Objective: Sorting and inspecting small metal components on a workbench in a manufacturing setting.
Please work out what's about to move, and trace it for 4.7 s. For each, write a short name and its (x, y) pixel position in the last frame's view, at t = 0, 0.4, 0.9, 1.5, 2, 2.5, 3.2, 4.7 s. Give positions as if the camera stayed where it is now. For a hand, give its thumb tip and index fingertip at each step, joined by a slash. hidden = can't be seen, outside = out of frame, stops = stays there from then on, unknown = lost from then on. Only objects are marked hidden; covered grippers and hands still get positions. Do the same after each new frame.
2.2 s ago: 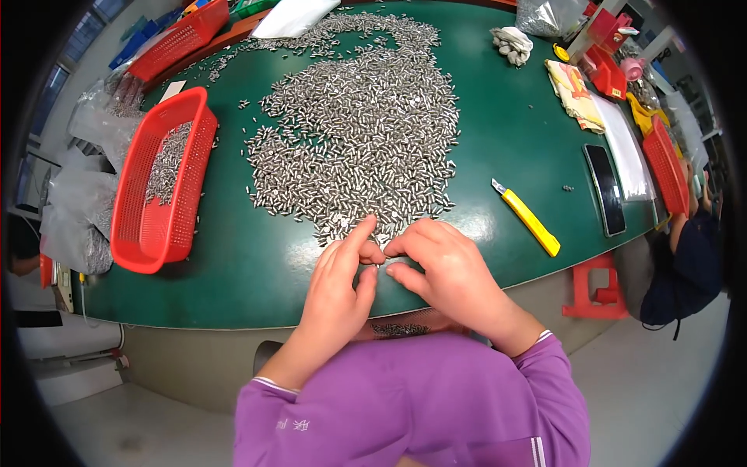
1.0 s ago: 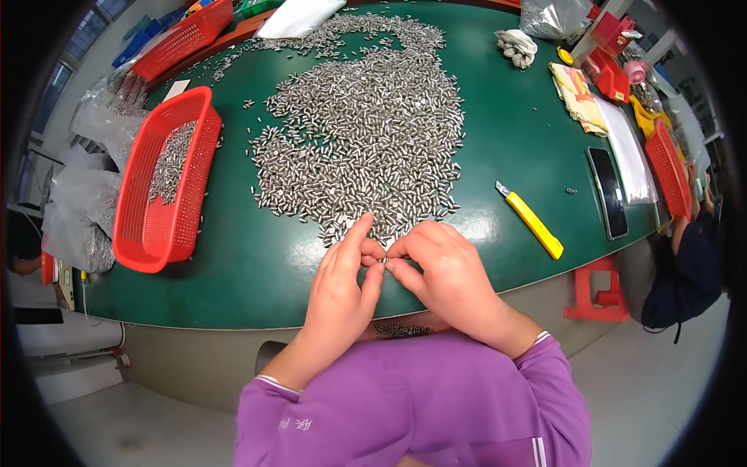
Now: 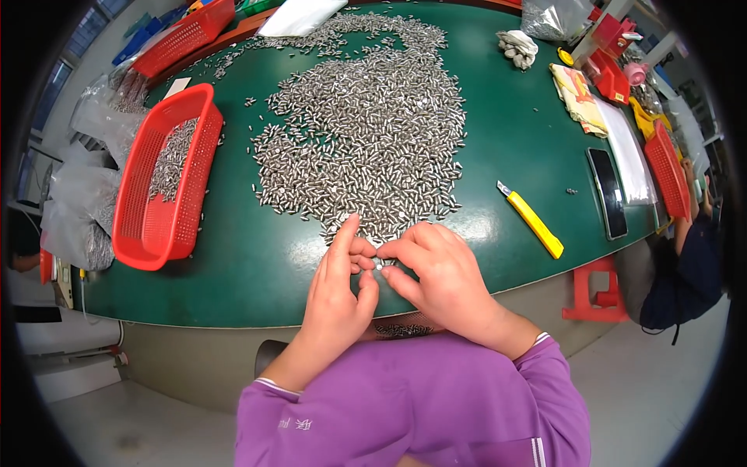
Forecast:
left hand: (365, 272)/(354, 214) (369, 273)/(356, 213) (362, 271)/(345, 210) (372, 256)/(365, 202) (371, 272)/(370, 218) (368, 267)/(366, 214) (367, 268)/(356, 213) (376, 267)/(370, 211)
right hand: (392, 272)/(389, 254) (393, 269)/(392, 258) (386, 275)/(387, 259) (398, 256)/(395, 243) (398, 275)/(400, 263) (397, 267)/(406, 259) (390, 268)/(397, 259) (402, 267)/(396, 248)

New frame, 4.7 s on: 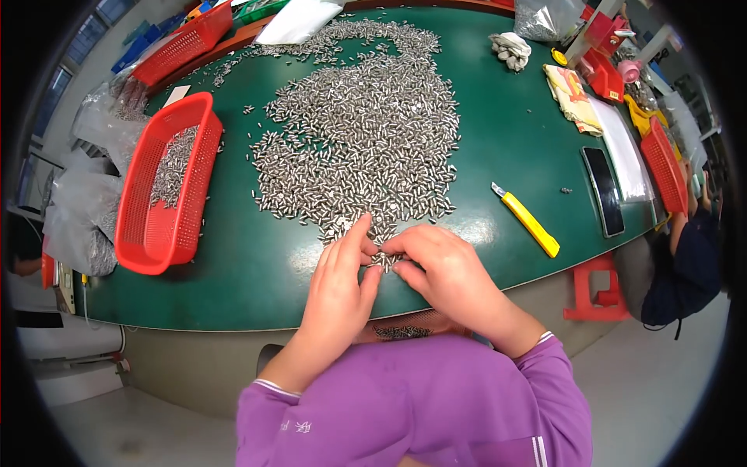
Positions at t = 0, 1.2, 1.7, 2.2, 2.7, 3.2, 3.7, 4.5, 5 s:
small bunch of metal pins: (384, 259) (380, 279) (387, 281) (387, 283) (405, 322) hidden hidden hidden hidden
left hand: (374, 269)/(367, 214) (368, 278)/(356, 214) (379, 288)/(361, 228) (381, 288)/(365, 235) (394, 331)/(402, 271) (377, 274)/(371, 216) (373, 283)/(370, 224) (381, 281)/(369, 220) (386, 282)/(375, 229)
right hand: (399, 268)/(393, 250) (392, 285)/(390, 273) (394, 280)/(395, 271) (397, 283)/(400, 275) (419, 321)/(416, 310) (401, 269)/(399, 257) (406, 280)/(402, 270) (397, 275)/(400, 268) (404, 277)/(405, 270)

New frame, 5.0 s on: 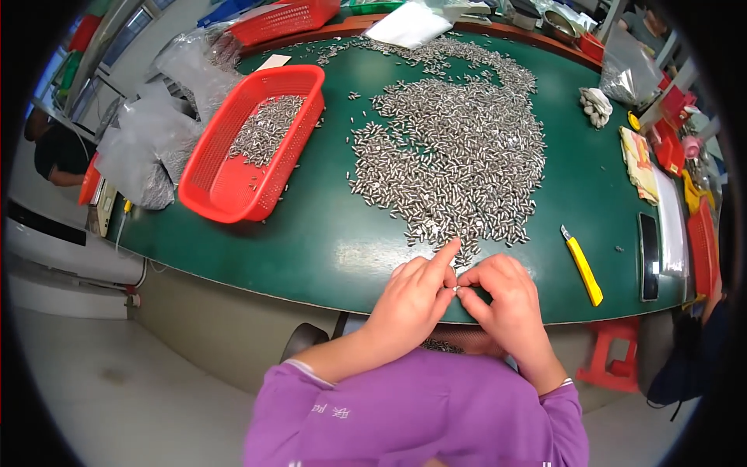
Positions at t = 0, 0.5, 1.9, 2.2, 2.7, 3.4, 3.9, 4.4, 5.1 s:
small bunch of metal pins: hidden (458, 266) (450, 284) (451, 281) (450, 289) (449, 287) (448, 286) hidden hidden
left hand: (447, 291)/(456, 238) (436, 277)/(448, 224) (438, 282)/(449, 224) (441, 287)/(450, 232) (438, 291)/(447, 238) (431, 289)/(444, 234) (430, 290)/(443, 236) (441, 334)/(472, 287) (443, 278)/(459, 231)
right hand: (465, 290)/(469, 283) (475, 274)/(478, 263) (461, 290)/(464, 281) (463, 287)/(466, 279) (459, 295)/(465, 286) (457, 295)/(463, 288) (452, 296)/(459, 285) (470, 335)/(473, 317) (471, 275)/(469, 260)

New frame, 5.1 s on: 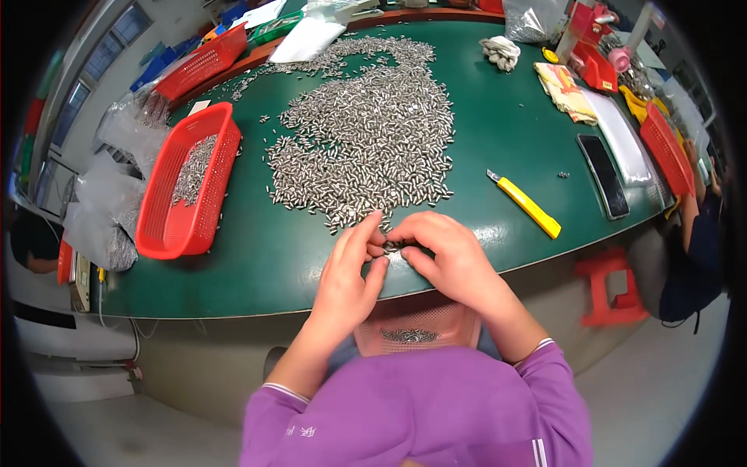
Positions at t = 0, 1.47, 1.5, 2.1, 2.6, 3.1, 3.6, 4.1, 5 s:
small bunch of metal pins: (392, 248) (391, 262) (391, 263) (388, 268) (389, 272) (389, 272) (387, 273) (389, 272) hidden
left hand: (383, 262)/(379, 210) (379, 267)/(367, 212) (379, 267)/(367, 213) (376, 278)/(369, 222) (383, 282)/(373, 228) (380, 279)/(375, 228) (382, 282)/(372, 231) (379, 281)/(370, 233) (355, 283)/(341, 231)
right hand: (407, 251)/(397, 235) (405, 266)/(402, 254) (405, 266)/(403, 255) (406, 275)/(403, 265) (405, 276)/(404, 267) (401, 278)/(402, 268) (404, 275)/(401, 269) (400, 278)/(399, 265) (388, 296)/(383, 280)

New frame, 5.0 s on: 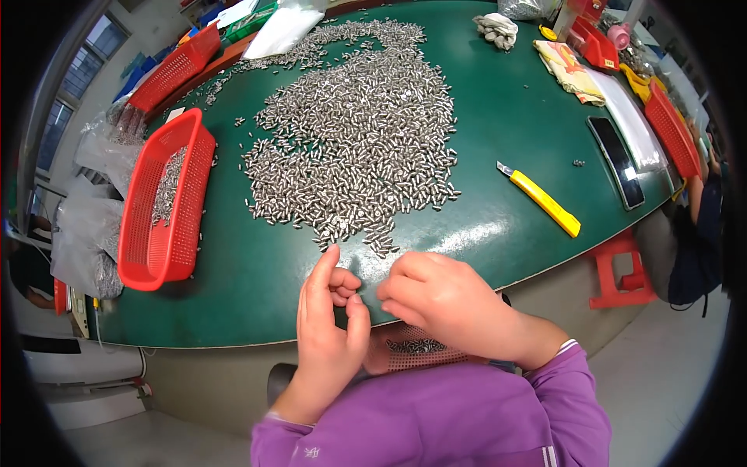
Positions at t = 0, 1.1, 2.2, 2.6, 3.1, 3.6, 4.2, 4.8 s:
left hand: (353, 300)/(332, 245) (377, 285)/(361, 227) (374, 285)/(358, 225) (379, 281)/(366, 220) (373, 277)/(362, 217) (378, 283)/(350, 219) (381, 290)/(364, 235) (375, 292)/(349, 226)
right hand: (391, 312)/(385, 296) (409, 288)/(407, 276) (400, 280)/(380, 260) (402, 277)/(382, 257) (402, 282)/(389, 253) (398, 279)/(389, 252) (399, 287)/(385, 261) (400, 288)/(388, 260)

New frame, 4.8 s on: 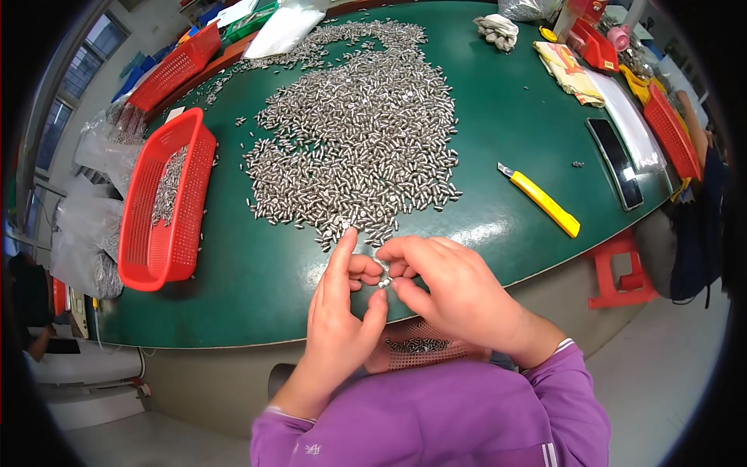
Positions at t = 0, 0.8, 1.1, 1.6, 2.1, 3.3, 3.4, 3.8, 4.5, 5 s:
left hand: (376, 292)/(351, 225) (368, 292)/(343, 226) (350, 293)/(323, 227) (365, 271)/(339, 212) (373, 273)/(367, 219) (374, 283)/(362, 224) (375, 284)/(361, 224) (378, 282)/(365, 227) (360, 289)/(339, 222) (366, 260)/(354, 202)
right hand: (402, 287)/(390, 260) (407, 283)/(409, 279) (396, 287)/(393, 275) (416, 293)/(408, 277) (402, 272)/(407, 262) (401, 285)/(409, 271) (400, 285)/(409, 272) (399, 275)/(402, 267) (395, 287)/(392, 269) (407, 260)/(402, 243)

